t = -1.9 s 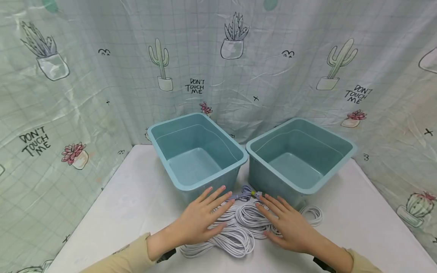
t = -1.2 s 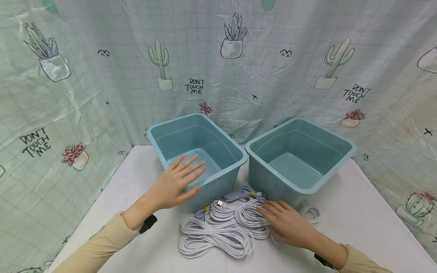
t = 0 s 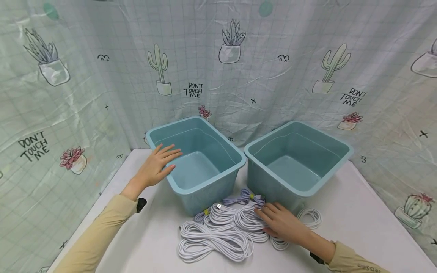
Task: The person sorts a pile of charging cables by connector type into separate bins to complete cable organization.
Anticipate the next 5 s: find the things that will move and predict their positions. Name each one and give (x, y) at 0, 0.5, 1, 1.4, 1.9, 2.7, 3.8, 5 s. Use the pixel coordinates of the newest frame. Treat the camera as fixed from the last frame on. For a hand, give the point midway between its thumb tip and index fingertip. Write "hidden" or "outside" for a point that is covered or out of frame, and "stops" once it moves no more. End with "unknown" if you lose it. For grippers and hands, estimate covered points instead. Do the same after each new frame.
white coiled charging cable: (264, 221) (264, 222) (266, 222) (268, 221) (272, 220) (273, 215) (287, 185) (303, 152)
right hand: (258, 221) (257, 222) (256, 222) (256, 218) (255, 217) (259, 216) (273, 186) (293, 156)

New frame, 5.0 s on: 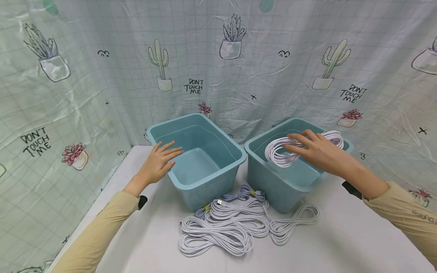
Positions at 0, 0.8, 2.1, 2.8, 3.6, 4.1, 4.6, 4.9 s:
white coiled charging cable: (304, 147) (302, 136) (286, 165) stops
right hand: (294, 152) (292, 141) (294, 142) (295, 147) (302, 153) (290, 163) (273, 183) (263, 194)

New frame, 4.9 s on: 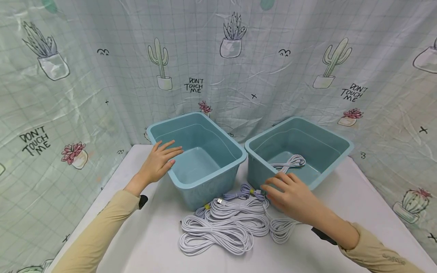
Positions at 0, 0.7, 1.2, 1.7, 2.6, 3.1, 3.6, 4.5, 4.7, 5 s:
white coiled charging cable: (217, 232) (217, 232) (217, 232) (217, 232) (219, 233) (224, 228) (230, 221) (239, 213) (243, 209) (251, 201)
right hand: (264, 193) (232, 227) (220, 243) (218, 241) (220, 234) (224, 230) (229, 224) (240, 215) (244, 212) (252, 203)

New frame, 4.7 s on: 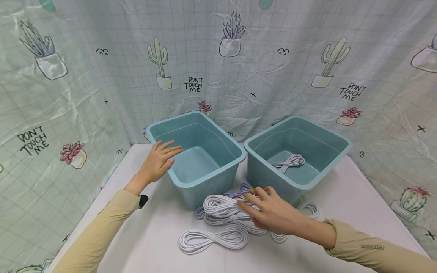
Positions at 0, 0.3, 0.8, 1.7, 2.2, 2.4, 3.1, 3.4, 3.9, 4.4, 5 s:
white coiled charging cable: (243, 209) (251, 200) (265, 185) (292, 153) (305, 138) (307, 136) (302, 139) (300, 141) (300, 165) stops
right hand: (244, 211) (252, 202) (268, 188) (299, 157) (311, 145) (313, 143) (308, 140) (305, 142) (308, 136) (310, 138) (307, 143)

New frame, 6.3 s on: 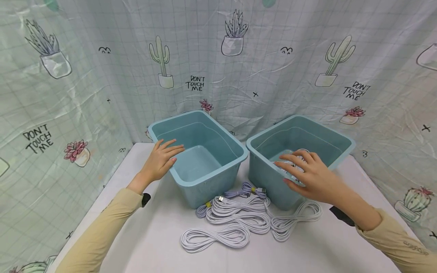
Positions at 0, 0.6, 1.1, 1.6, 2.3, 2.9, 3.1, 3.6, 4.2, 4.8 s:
white coiled charging cable: (216, 237) (216, 237) (216, 237) (216, 237) (216, 237) (216, 238) (217, 237) (219, 234) (229, 227) (239, 219)
right hand: (279, 172) (257, 197) (241, 218) (231, 229) (224, 242) (225, 242) (225, 242) (224, 237) (233, 230) (244, 222)

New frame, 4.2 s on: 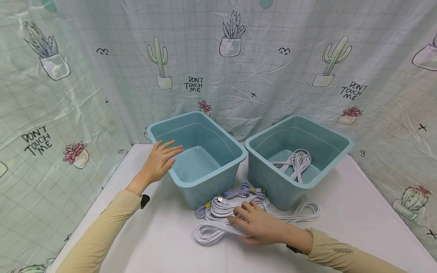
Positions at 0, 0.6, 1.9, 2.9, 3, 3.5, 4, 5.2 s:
white coiled charging cable: (229, 227) (239, 218) (266, 175) (291, 144) (294, 143) (303, 138) (308, 138) (302, 139)
right hand: (232, 229) (243, 222) (275, 180) (303, 150) (305, 148) (312, 142) (315, 141) (305, 140)

